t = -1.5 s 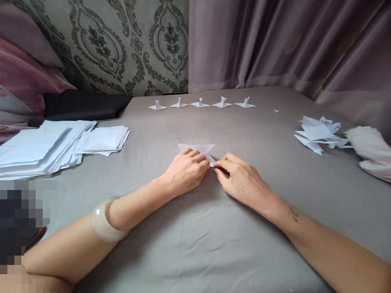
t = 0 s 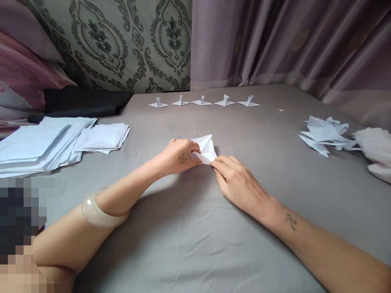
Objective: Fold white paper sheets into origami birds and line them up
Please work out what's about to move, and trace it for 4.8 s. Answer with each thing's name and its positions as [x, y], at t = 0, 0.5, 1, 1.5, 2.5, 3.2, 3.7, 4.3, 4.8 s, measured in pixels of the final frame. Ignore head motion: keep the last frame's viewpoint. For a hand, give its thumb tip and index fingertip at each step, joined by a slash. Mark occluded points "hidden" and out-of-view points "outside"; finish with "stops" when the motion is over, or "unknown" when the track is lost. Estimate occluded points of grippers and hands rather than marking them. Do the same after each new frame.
partly folded white origami paper: [204, 150] [207, 150] [208, 149] [209, 152] [206, 150] [209, 155] stops
left hand: [202, 161]/[200, 160] [198, 152]/[204, 159] [204, 159]/[205, 162] [199, 165]/[210, 167] [202, 157]/[207, 151] [208, 170]/[201, 170] [210, 163]/[206, 169] stops
right hand: [221, 170]/[209, 171] [215, 172]/[207, 167] [215, 174]/[208, 171] [233, 175]/[222, 178] [218, 160]/[218, 163] [226, 169]/[224, 171] [226, 167]/[224, 171] [228, 164]/[227, 169] [225, 169]/[216, 171]

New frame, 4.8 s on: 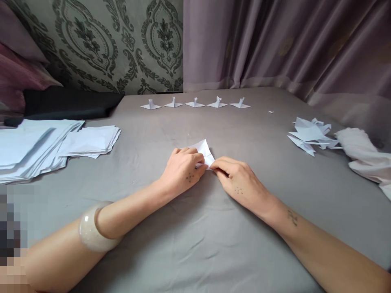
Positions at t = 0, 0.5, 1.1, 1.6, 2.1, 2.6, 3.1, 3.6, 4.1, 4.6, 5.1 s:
left hand: [205, 165]/[201, 168] [191, 163]/[199, 168] [203, 166]/[203, 167] [204, 174]/[209, 174] [207, 179]/[213, 172] [206, 171]/[203, 172] [197, 163]/[200, 168] [206, 165]/[197, 172] [193, 165]/[201, 162] [204, 162]/[203, 162] [206, 173]/[206, 172]
right hand: [219, 170]/[209, 173] [220, 174]/[204, 171] [220, 177]/[206, 177] [227, 175]/[215, 182] [229, 163]/[223, 165] [216, 166]/[217, 167] [226, 162]/[221, 167] [219, 166]/[219, 171] [222, 170]/[212, 173] [223, 174]/[211, 174] [230, 177]/[221, 182]

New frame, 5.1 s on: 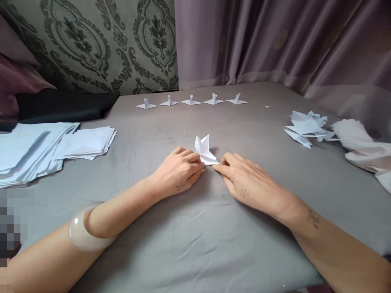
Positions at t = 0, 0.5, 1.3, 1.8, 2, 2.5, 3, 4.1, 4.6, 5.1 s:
partly folded white origami paper: [205, 152] [206, 153] [205, 152] [198, 144] [201, 147] [206, 150] [207, 149] [207, 168] [210, 155] [210, 154]
left hand: [203, 169]/[203, 169] [207, 174]/[212, 166] [198, 157]/[198, 151] [190, 141]/[188, 148] [192, 144]/[190, 151] [199, 149]/[197, 146] [202, 154]/[201, 148] [209, 159]/[203, 152] [206, 159]/[200, 157] [209, 162]/[205, 159]
right hand: [227, 173]/[218, 178] [234, 172]/[222, 175] [222, 166]/[216, 157] [223, 148]/[227, 137] [216, 152]/[223, 144] [219, 150]/[214, 145] [219, 151]/[214, 147] [208, 161]/[205, 160] [207, 161]/[207, 155] [210, 159]/[218, 154]

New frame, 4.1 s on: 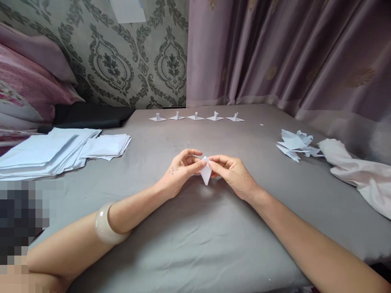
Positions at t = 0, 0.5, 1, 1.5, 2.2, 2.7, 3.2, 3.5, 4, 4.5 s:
partly folded white origami paper: [206, 169] [209, 159] [209, 158] [206, 158] [206, 162] [205, 170] [208, 172] [207, 173] [206, 170] [205, 164]
left hand: [208, 162]/[203, 157] [206, 162]/[201, 161] [208, 164]/[204, 162] [205, 162]/[205, 161] [207, 164]/[206, 164] [207, 165]/[202, 160] [214, 171]/[210, 174] [212, 171]/[208, 176] [210, 167]/[207, 174] [207, 165]/[205, 172]
right hand: [207, 163]/[204, 164] [206, 163]/[206, 160] [209, 162]/[215, 159] [210, 164]/[211, 163] [209, 164]/[209, 166] [207, 164]/[207, 159] [211, 159]/[211, 165] [210, 158]/[209, 166] [207, 161]/[207, 167] [208, 164]/[205, 167]

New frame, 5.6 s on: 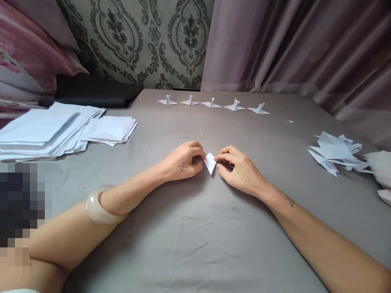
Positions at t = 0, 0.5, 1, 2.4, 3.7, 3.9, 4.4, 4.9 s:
partly folded white origami paper: [210, 163] [209, 163] [210, 159] [210, 160] [213, 148] [214, 147] [214, 156] [210, 163]
left hand: [200, 163]/[207, 163] [205, 157]/[205, 161] [205, 156]/[202, 160] [203, 159]/[203, 163] [206, 156]/[213, 144] [216, 156]/[218, 146] [208, 154]/[213, 155] [201, 166]/[208, 164]
right hand: [220, 166]/[213, 163] [217, 159]/[215, 164] [215, 155]/[217, 162] [227, 163]/[214, 162] [223, 150]/[221, 147] [221, 149]/[223, 149] [223, 154]/[216, 155] [224, 169]/[214, 166]

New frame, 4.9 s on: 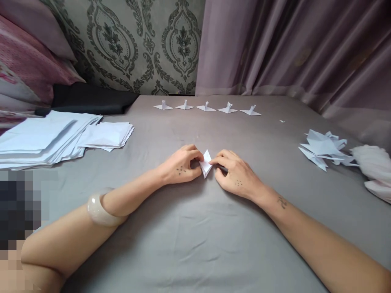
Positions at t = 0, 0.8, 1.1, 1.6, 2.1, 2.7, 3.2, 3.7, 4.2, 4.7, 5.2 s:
partly folded white origami paper: [206, 164] [206, 163] [206, 163] [207, 163] [207, 164] [210, 160] [215, 153] [211, 147] [214, 153] [217, 155] [213, 156]
left hand: [197, 166]/[204, 165] [202, 159]/[200, 162] [201, 160]/[201, 159] [202, 167]/[208, 167] [200, 166]/[209, 165] [206, 155]/[202, 157] [211, 156]/[206, 153] [210, 153]/[209, 151] [215, 161]/[215, 152] [214, 161]/[215, 154] [212, 158]/[212, 155]
right hand: [220, 169]/[210, 166] [213, 159]/[215, 167] [213, 160]/[216, 165] [213, 161]/[205, 158] [221, 170]/[208, 167] [219, 158]/[217, 149] [216, 156]/[214, 152] [219, 155]/[222, 151] [218, 153]/[218, 156] [222, 154]/[214, 153] [218, 156]/[214, 157]

